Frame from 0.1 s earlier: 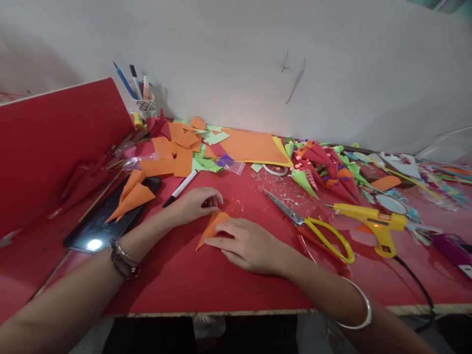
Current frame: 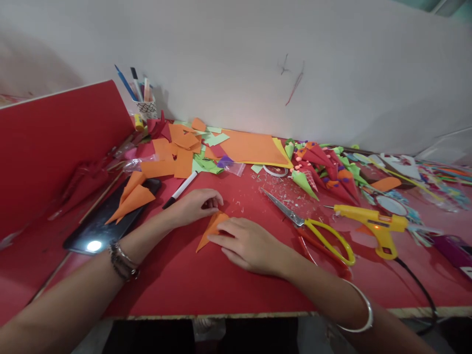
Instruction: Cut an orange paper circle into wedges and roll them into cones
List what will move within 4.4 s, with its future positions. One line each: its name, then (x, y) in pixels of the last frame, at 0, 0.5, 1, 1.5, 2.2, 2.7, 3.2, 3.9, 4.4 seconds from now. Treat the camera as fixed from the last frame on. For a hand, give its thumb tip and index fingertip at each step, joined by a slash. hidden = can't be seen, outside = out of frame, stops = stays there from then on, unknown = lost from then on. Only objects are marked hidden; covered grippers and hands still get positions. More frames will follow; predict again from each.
orange paper cone: (212, 230) (213, 229) (220, 227) (227, 217) (225, 216) (225, 216) (231, 217) (241, 211) (238, 210)
left hand: (218, 210)/(221, 208) (218, 209)/(222, 207) (221, 209)/(224, 210) (232, 230)/(235, 205) (233, 227)/(225, 220) (234, 231)/(226, 219) (226, 222)/(221, 214) (232, 221)/(220, 219) (229, 220)/(219, 218)
right hand: (222, 249)/(209, 239) (232, 229)/(220, 216) (237, 225)/(227, 215) (242, 216)/(235, 213) (241, 222)/(238, 204) (230, 231)/(230, 233) (230, 224)/(227, 224) (238, 215)/(237, 217) (242, 212)/(240, 217)

